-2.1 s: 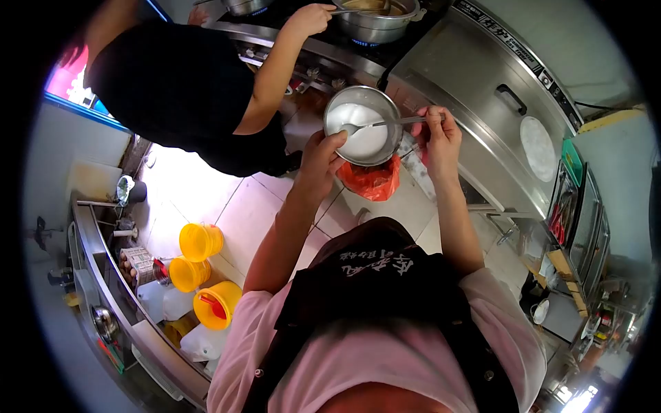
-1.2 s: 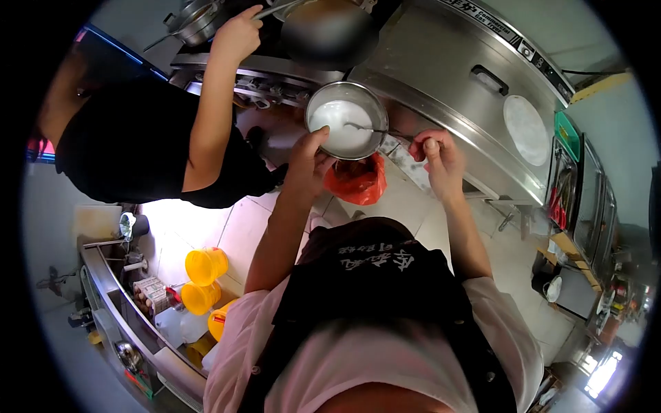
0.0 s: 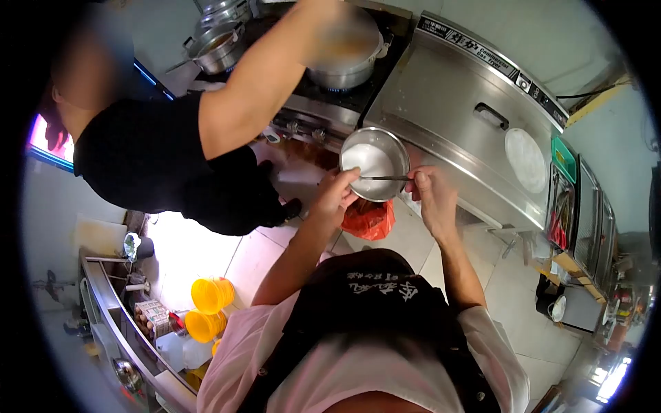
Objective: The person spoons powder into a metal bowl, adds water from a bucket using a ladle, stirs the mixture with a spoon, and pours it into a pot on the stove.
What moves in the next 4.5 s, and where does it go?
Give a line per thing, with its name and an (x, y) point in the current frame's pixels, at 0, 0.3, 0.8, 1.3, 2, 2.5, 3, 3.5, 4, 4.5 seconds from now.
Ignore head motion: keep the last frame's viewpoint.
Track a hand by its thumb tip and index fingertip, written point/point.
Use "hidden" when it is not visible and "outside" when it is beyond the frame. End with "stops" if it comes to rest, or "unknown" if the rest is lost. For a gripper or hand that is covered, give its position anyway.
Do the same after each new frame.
small metal bowl: (374, 164) (368, 168) (368, 177) (367, 177) (365, 175) (363, 175) (364, 179) (364, 177) (359, 175) (354, 173)
metal spoon: (387, 178) (393, 162) (384, 162) (377, 164) (380, 179) (385, 168) (386, 171) (388, 175) (379, 175) (371, 179)
left hand: (354, 169)/(357, 164) (347, 175)/(351, 169) (347, 186)/(353, 178) (345, 181)/(355, 176) (343, 177)/(353, 172) (341, 178)/(351, 173) (340, 181)/(349, 176) (341, 182)/(350, 174) (334, 178)/(347, 175) (329, 175)/(344, 172)
right hand: (418, 173)/(414, 176) (429, 165)/(426, 166) (412, 168)/(410, 166) (402, 166)/(400, 167) (407, 174)/(406, 175) (413, 168)/(413, 170) (406, 175)/(406, 174) (411, 173)/(411, 174) (402, 171)/(401, 173) (396, 170)/(396, 174)

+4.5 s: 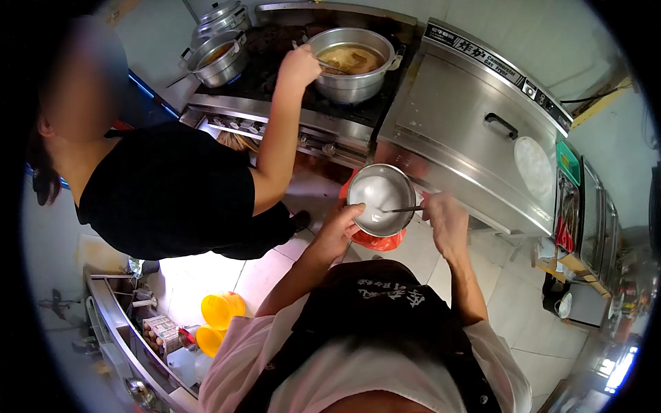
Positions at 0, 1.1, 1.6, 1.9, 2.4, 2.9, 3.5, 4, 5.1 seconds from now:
small metal bowl: (381, 200) (382, 204) (381, 206) (380, 206) (374, 203) (358, 204) (362, 194) (394, 181) (392, 139)
metal spoon: (402, 210) (393, 199) (391, 201) (392, 220) (386, 216) (375, 217) (385, 188) (427, 176) (437, 156)
left hand: (357, 204)/(369, 198) (362, 220)/(369, 203) (359, 212)/(369, 202) (356, 210)/(367, 203) (350, 207)/(361, 200) (335, 209)/(348, 202) (339, 201)/(351, 191) (375, 191)/(379, 178) (367, 140)/(375, 139)
right hand: (428, 201)/(425, 204) (413, 204)/(412, 203) (407, 207)/(407, 206) (411, 220)/(411, 220) (411, 211)/(411, 214) (398, 218)/(399, 217) (410, 200)/(408, 197) (459, 195)/(456, 192) (491, 167)/(479, 167)

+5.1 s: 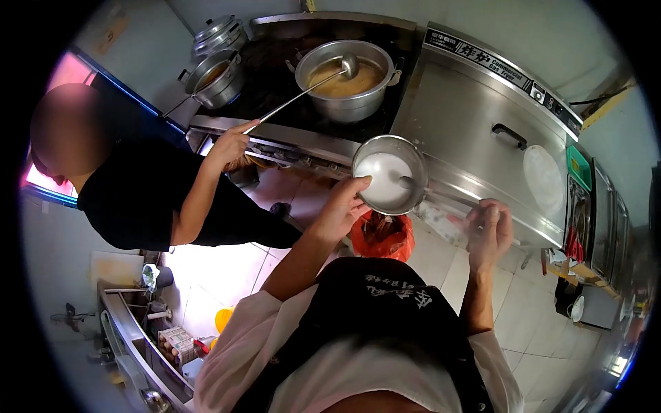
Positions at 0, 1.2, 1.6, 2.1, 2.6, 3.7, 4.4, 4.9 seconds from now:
small metal bowl: (389, 174) (279, 22) (310, 18) (421, 103) (456, 191) (407, 196) (391, 193) (391, 186)
metal spoon: (436, 194) (478, 201) (477, 203) (469, 208) hidden (502, 200) (416, 187) (406, 175)
left hand: (362, 179)/(372, 173) (248, 15)/(272, 32) (273, 4)/(302, 25) (386, 94)/(397, 98) (429, 180)/(440, 182) (385, 191)/(393, 191) (367, 191)/(376, 189) (364, 187)/(375, 186)
right hand: (494, 206)/(481, 205) (518, 227)/(509, 222) (507, 226)/(504, 225) (503, 228)/(495, 226) (492, 231)/(484, 217) (542, 225)/(527, 216) (454, 187)/(450, 191) (436, 182)/(433, 183)

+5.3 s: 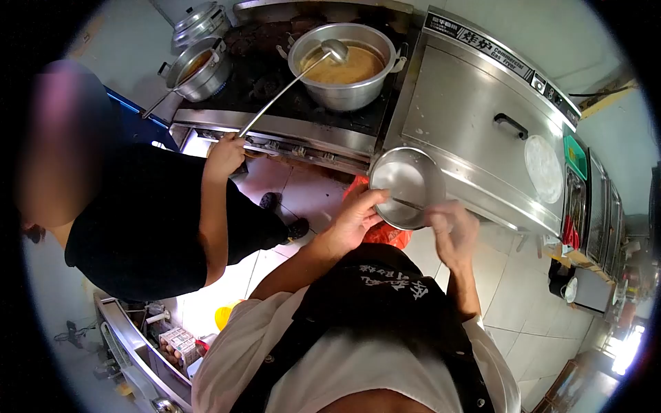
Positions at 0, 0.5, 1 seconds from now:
metal spoon: (410, 205) (425, 203) (424, 208)
right hand: (431, 211)/(430, 210) (450, 209)/(448, 217) (439, 214)/(441, 219)

